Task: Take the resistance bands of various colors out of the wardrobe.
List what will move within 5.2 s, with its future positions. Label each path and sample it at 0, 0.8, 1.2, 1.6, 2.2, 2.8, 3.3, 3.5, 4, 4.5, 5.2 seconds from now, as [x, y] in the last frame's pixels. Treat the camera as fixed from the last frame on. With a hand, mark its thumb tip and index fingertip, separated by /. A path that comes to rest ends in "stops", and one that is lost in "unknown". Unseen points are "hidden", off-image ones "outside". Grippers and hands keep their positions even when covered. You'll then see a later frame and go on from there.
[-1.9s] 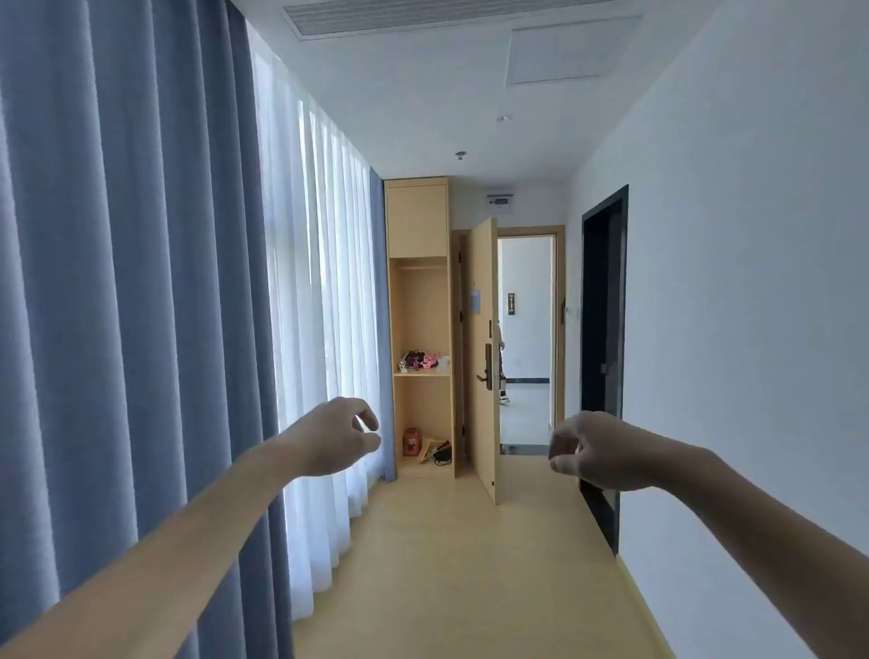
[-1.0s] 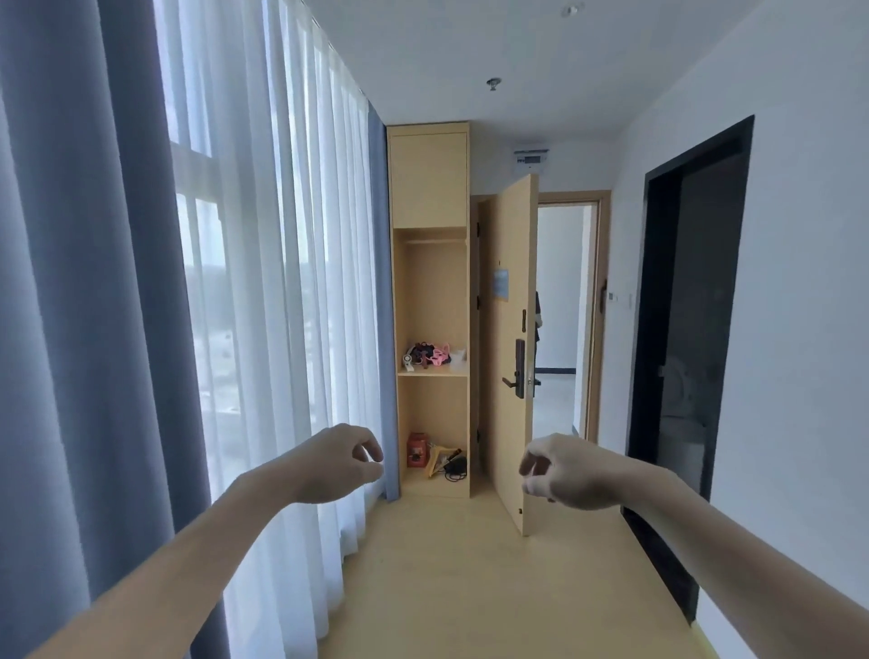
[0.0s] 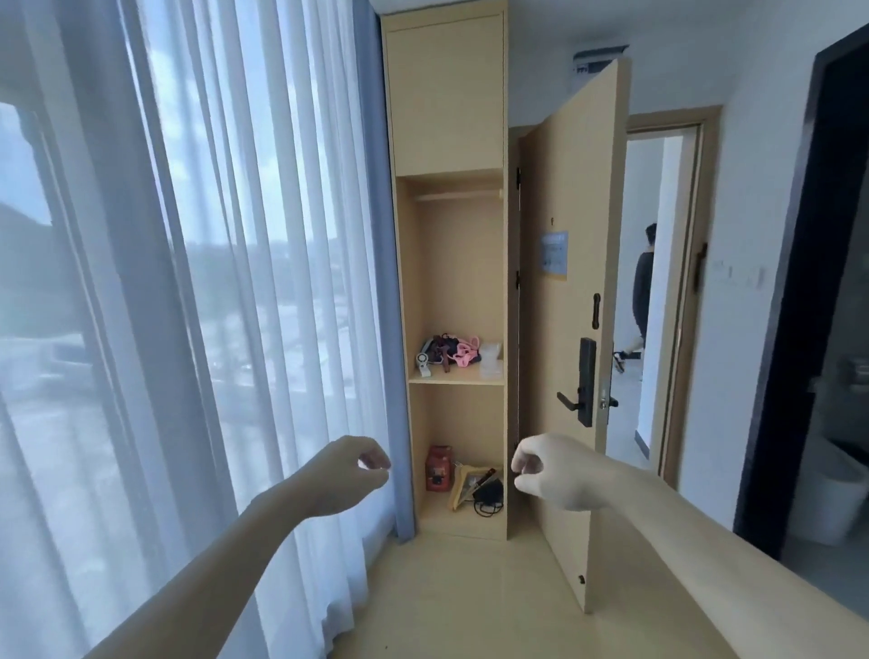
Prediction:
red and black striped band: hidden [446, 362] [446, 362] [446, 362] [446, 362] [446, 362] [445, 359] [445, 356] [443, 331] [448, 315] [456, 302]
left hand: [384, 470]/[391, 469] [432, 339]/[436, 344] [425, 335]/[427, 339] [427, 322]/[432, 324] [433, 330]/[436, 332] [442, 350]/[444, 348] [447, 359]/[443, 355] [447, 353]/[446, 354] [443, 321]/[446, 322] [444, 328]/[444, 329] [459, 318]/[454, 318]
right hand: [514, 476]/[514, 473] [483, 350]/[485, 353] [474, 339]/[475, 342] [466, 324]/[466, 326] [461, 328]/[460, 329] [462, 344]/[460, 345] [461, 348]/[458, 348] [454, 349]/[450, 348] [449, 337]/[447, 333] [453, 308]/[452, 307] [459, 293]/[458, 288]

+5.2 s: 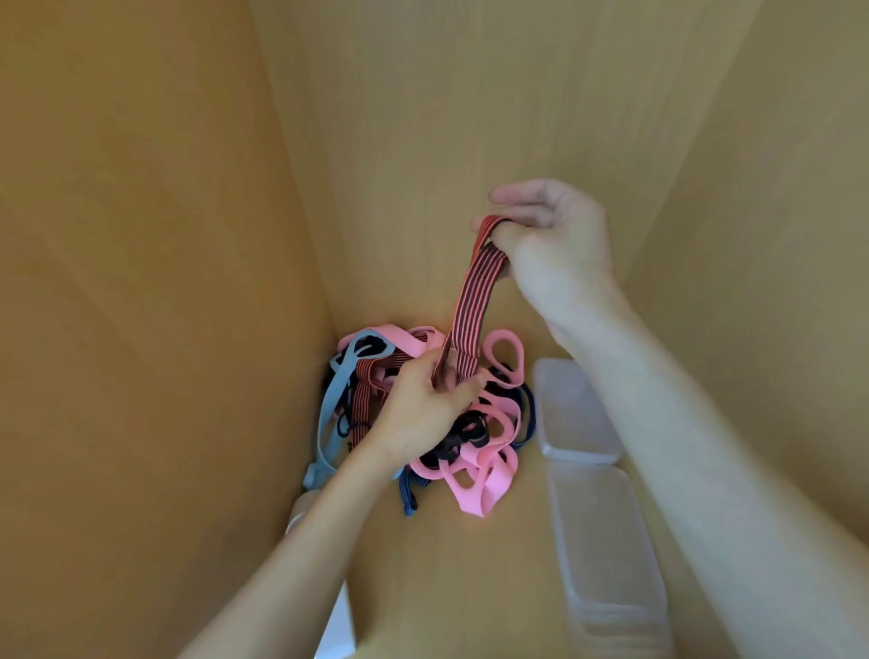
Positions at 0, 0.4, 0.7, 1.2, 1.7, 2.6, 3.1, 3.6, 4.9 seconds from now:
red and black striped band: [472, 292] [412, 281] [438, 339] [467, 303] [476, 259] [441, 378] [461, 356] [467, 422] [457, 541]
left hand: [483, 372]/[464, 387] [455, 341]/[463, 357] [434, 308]/[472, 337] [444, 300]/[481, 339] [458, 399]/[467, 396] [434, 373]/[457, 396] [426, 399]/[449, 396] [484, 460]/[475, 427] [442, 500]/[440, 477]
right hand: [489, 227]/[490, 201] [470, 315]/[465, 309] [446, 395]/[433, 380] [454, 292]/[449, 295] [523, 136]/[525, 153] [456, 416]/[425, 371] [481, 336]/[471, 338] [492, 371]/[483, 378] [491, 496]/[492, 472]

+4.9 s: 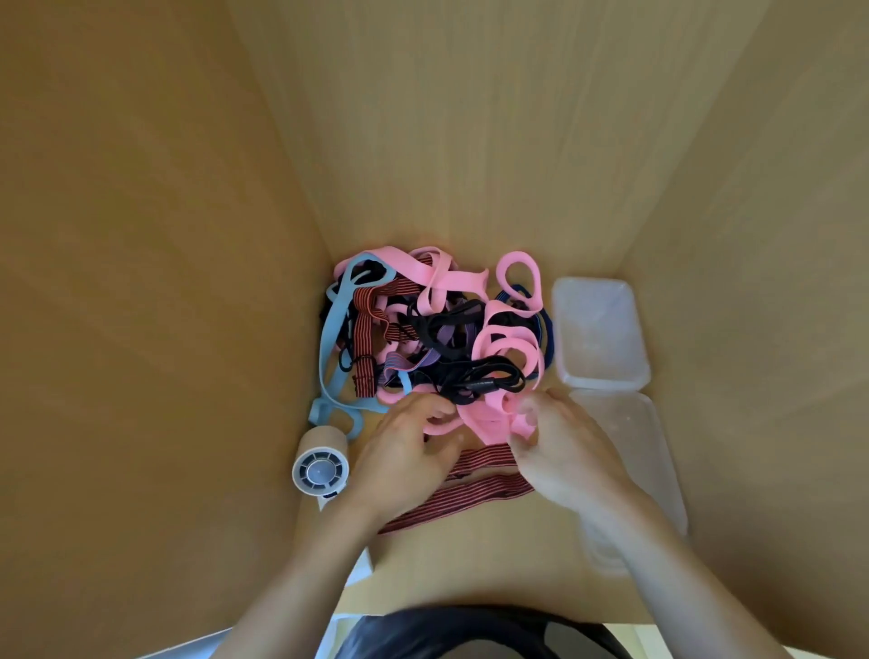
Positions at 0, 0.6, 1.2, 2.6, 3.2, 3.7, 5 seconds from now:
red and black striped band: [369, 323] [365, 282] [381, 286] [337, 89] [357, 5] outside [485, 254]
left hand: [458, 435]/[455, 411] [378, 321]/[356, 309] [367, 320]/[371, 318] [341, 224]/[343, 234] [433, 201]/[410, 194] [361, 83]/[387, 98] [492, 301]/[496, 311]
right hand: [510, 429]/[511, 404] [428, 342]/[420, 338] [423, 341]/[409, 344] [445, 136]/[440, 152] outside [422, 133]/[446, 75] [478, 196]/[459, 209]

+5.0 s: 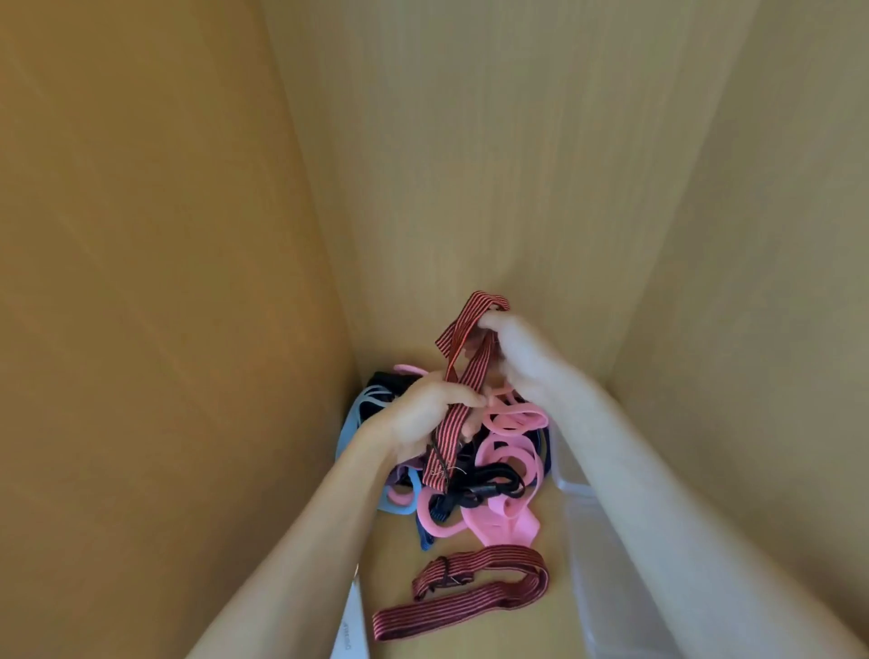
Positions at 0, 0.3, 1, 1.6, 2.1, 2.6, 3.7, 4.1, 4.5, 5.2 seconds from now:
red and black striped band: [468, 374] [463, 383] [476, 434] [482, 488] [497, 576] [495, 597] [483, 602] stops
purple striped band: [424, 454] [424, 454] [424, 454] [424, 454] [424, 454] [424, 454] [429, 405] [463, 330] [511, 275] [544, 389]
left hand: [484, 407]/[486, 414] [449, 427]/[461, 424] [453, 464]/[457, 461] [479, 558]/[483, 517] [467, 618]/[487, 553] [484, 644]/[481, 555] [395, 505]/[407, 489] [443, 441]/[440, 423] [479, 405]/[480, 408] [465, 335]/[483, 346]
right hand: [474, 327]/[460, 337] [517, 388]/[525, 411] [499, 444]/[496, 449] [519, 487]/[515, 471] [531, 582]/[508, 558] [529, 616]/[514, 562] [440, 403]/[438, 405] [471, 299]/[472, 293] [549, 186]/[549, 192] [532, 280]/[538, 292]

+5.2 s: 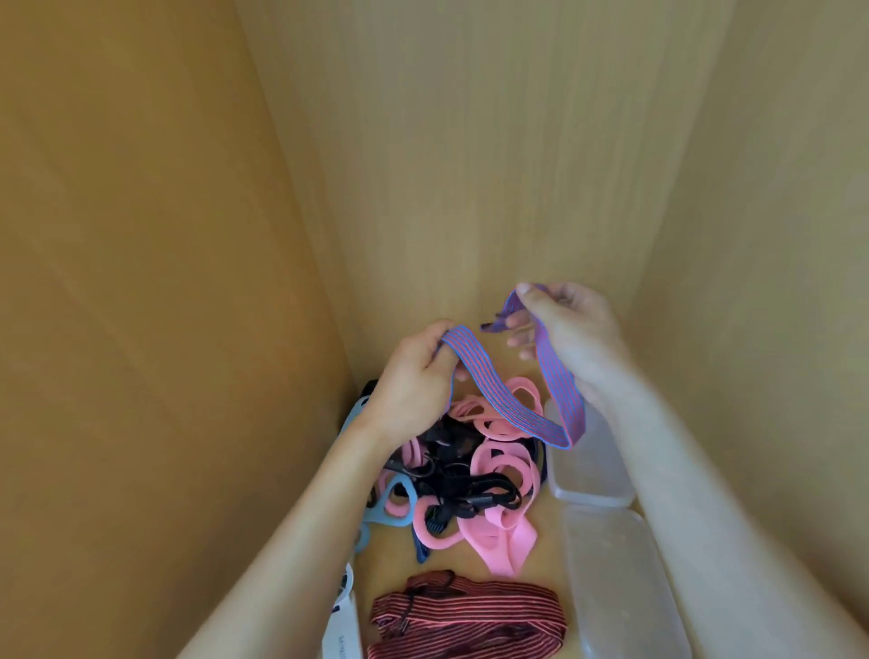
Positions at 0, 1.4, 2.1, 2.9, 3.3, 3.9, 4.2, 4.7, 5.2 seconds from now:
purple striped band: [523, 401] [482, 217] [462, 249] [505, 386] [482, 421] [447, 443] [436, 488] [446, 583] [462, 633]
left hand: [449, 346]/[468, 357] [475, 109]/[496, 119] [420, 109]/[440, 60] [468, 398]/[479, 369] [493, 401]/[515, 395] [429, 401]/[453, 377] [398, 454]/[419, 431] [379, 600]/[409, 558] outside/[446, 572]
right hand: [516, 290]/[522, 302] [470, 353]/[502, 330] [458, 353]/[475, 378] [494, 340]/[519, 365] [493, 348]/[501, 381] [438, 487]/[456, 444] [468, 539]/[456, 523] [503, 606]/[486, 584] [462, 648]/[465, 565]

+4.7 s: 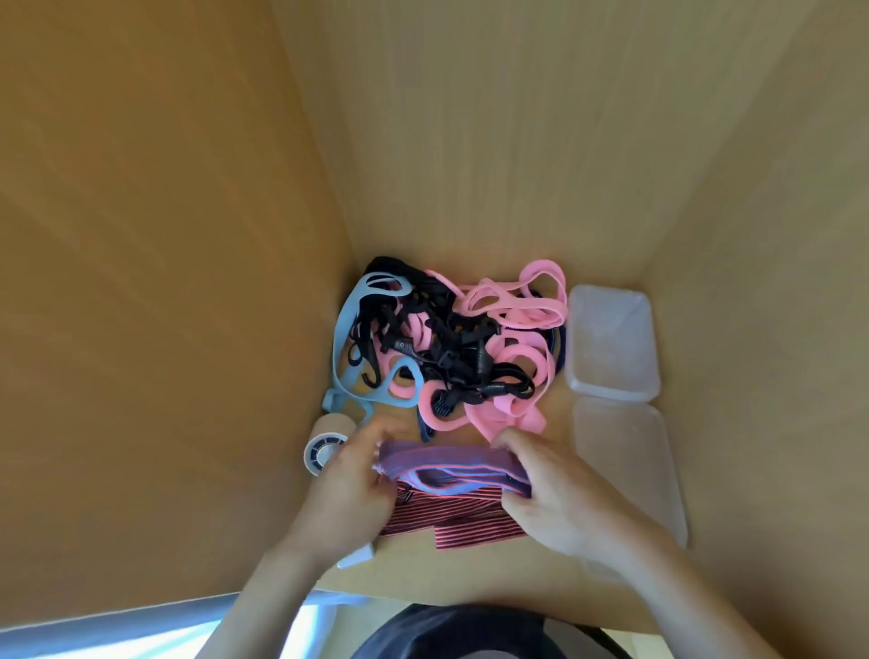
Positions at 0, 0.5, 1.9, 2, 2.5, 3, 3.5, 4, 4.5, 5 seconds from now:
purple striped band: [452, 466] [464, 506] stops
blue and black striped band: [436, 413] [436, 413] [431, 398] [427, 396] [458, 307] [496, 227] [536, 221] [548, 165] [578, 91] [607, 78]
left hand: [383, 477]/[414, 442] [425, 543]/[452, 455] [434, 410]/[420, 385] [423, 403]/[409, 378] [412, 281]/[419, 273] [434, 120]/[457, 100] [410, 211]/[404, 184] [462, 261]/[460, 266] [568, 156]/[563, 179] outside
right hand: [510, 490]/[494, 469] [465, 521]/[471, 447] [487, 461]/[482, 436] [492, 460]/[485, 438] [506, 443]/[493, 434] [502, 317]/[521, 291] [529, 254]/[550, 298] [595, 120]/[550, 120] outside [524, 244]/[529, 241]

